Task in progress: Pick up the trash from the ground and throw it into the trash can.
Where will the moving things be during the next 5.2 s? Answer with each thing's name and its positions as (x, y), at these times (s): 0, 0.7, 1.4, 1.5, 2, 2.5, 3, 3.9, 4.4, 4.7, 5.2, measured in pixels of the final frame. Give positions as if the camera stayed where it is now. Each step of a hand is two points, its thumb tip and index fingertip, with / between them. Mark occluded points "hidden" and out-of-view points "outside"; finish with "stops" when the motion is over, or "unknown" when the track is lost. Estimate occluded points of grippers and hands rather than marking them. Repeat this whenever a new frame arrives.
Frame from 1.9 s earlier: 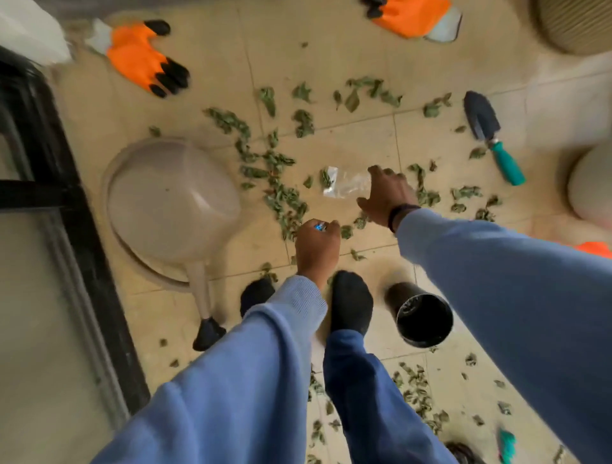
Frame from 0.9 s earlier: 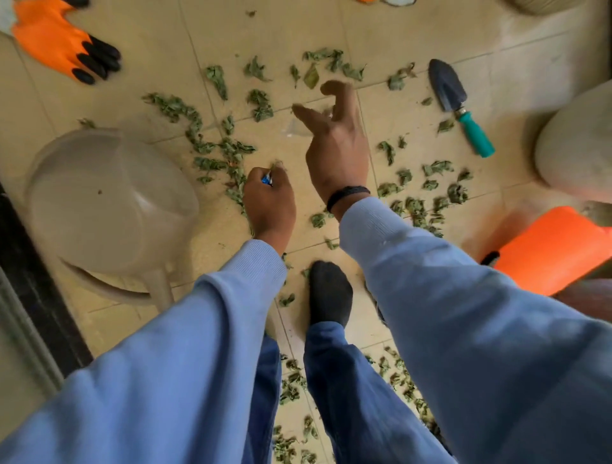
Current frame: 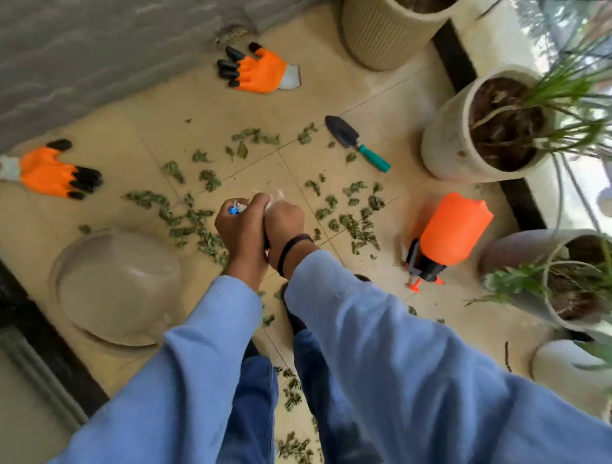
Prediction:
clear plastic wrapper: (274, 199) hidden hidden hidden hidden hidden hidden outside outside outside outside
bunch of blue and white wrappers: (234, 209) hidden hidden hidden hidden hidden hidden hidden hidden hidden outside
right hand: (267, 210)/(258, 219) outside unknown

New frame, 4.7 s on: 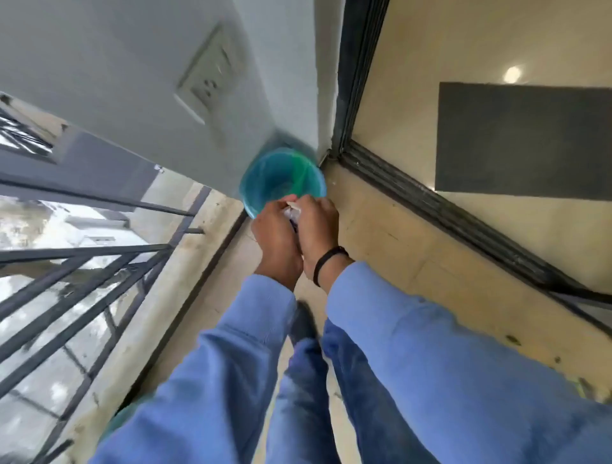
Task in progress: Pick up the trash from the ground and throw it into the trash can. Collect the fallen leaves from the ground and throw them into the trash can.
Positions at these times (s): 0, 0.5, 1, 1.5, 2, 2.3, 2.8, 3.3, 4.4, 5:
clear plastic wrapper: (292, 212) (291, 197) (291, 195) (291, 195) (291, 195) (291, 195) hidden hidden hidden hidden
left hand: (291, 211)/(295, 210) (273, 181)/(274, 189) (255, 183)/(257, 196) (296, 198)/(304, 202) (398, 225)/(403, 228) (513, 314)/(523, 326) (552, 406)/(550, 422) (475, 360)/(491, 333) (507, 386)/(526, 386) (494, 409)/(522, 406)
right hand: (293, 202)/(292, 204) (301, 176)/(302, 190) (312, 177)/(307, 189) (305, 197)/(296, 201) (413, 218)/(412, 232) (531, 310)/(511, 314) (568, 428)/(558, 426) (454, 381)/(457, 396) (518, 392)/(523, 392) (532, 433)/(525, 429)

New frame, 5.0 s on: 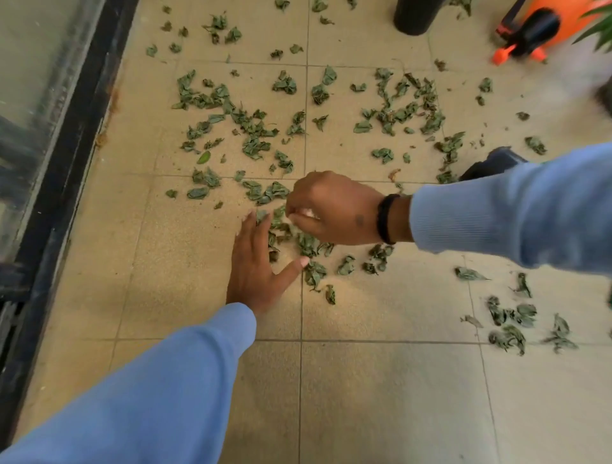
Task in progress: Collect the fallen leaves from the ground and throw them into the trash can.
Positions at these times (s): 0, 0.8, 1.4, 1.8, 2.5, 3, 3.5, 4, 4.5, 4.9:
handful of dried green leaves: (308, 244) (321, 252) (317, 254) (317, 257) (364, 271) (373, 256) (359, 261) (370, 265) (401, 254) (389, 257)
left hand: (303, 256)/(269, 213) (295, 277)/(262, 250) (305, 270)/(301, 250) (306, 272)/(304, 263) (360, 276)/(368, 274) (345, 281)/(332, 247) (333, 262)/(334, 253) (385, 277)/(379, 271) (342, 271)/(348, 250) (380, 250)/(386, 239)
right hand: (289, 210)/(293, 216) (326, 307)/(329, 279) (325, 278)/(327, 270) (328, 276)/(323, 276) (356, 254)/(353, 257) (372, 243)/(383, 258) (365, 245)/(358, 250) (364, 244)/(368, 256) (400, 230)/(398, 242) (390, 238)/(372, 241)

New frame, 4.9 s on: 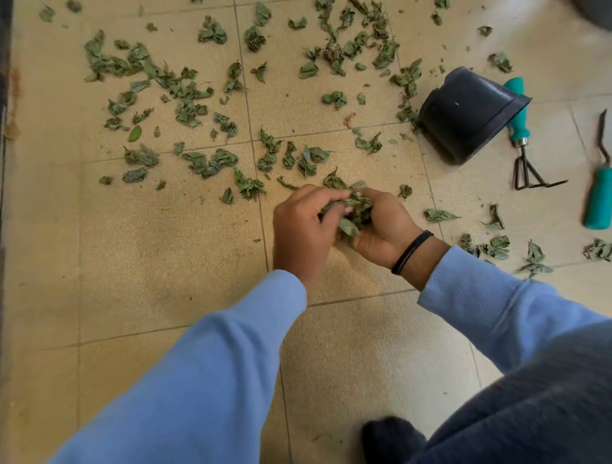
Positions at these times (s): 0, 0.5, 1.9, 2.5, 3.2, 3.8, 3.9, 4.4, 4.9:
handful of dried green leaves: (354, 211) (380, 214) hidden (377, 202) (388, 198) (381, 210) (374, 211) (357, 215) (371, 198)
left hand: (337, 204)/(341, 192) (381, 225)/(377, 229) (386, 178)/(380, 201) (385, 177)/(376, 191) (377, 194)/(383, 183) (325, 191)/(302, 157) (296, 186)/(257, 151) (299, 175)/(298, 182) (365, 200)/(368, 199)
right hand: (349, 191)/(330, 197) (372, 191)/(365, 203) (365, 187)/(371, 195) (360, 179)/(364, 185) (363, 174)/(357, 182) (365, 190)/(374, 197) (359, 192)/(367, 199) (342, 197)/(345, 203) (356, 183)/(351, 191)

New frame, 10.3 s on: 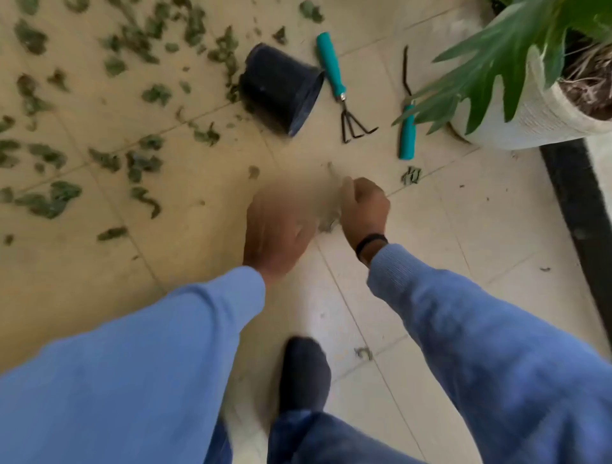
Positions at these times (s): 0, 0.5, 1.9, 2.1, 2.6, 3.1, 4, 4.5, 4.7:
small handful of dried green leaves: (329, 218) (339, 207) (365, 189) (384, 185) (379, 204) (365, 191) (354, 199) (374, 206) (383, 209)
left hand: (313, 219)/(298, 192) (322, 247)/(326, 188) (361, 180)/(357, 177) (376, 184)/(374, 177) (371, 211)/(372, 189) (359, 198)/(370, 155) (337, 158)/(326, 172) (368, 186)/(362, 182) (361, 196)/(357, 175)
right hand: (350, 182)/(346, 203) (395, 179)/(397, 173) (351, 178)/(349, 177) (357, 170)/(351, 171) (371, 175)/(354, 182) (360, 160)/(351, 172) (350, 171)/(352, 192) (346, 180)/(338, 177) (379, 178)/(390, 197)

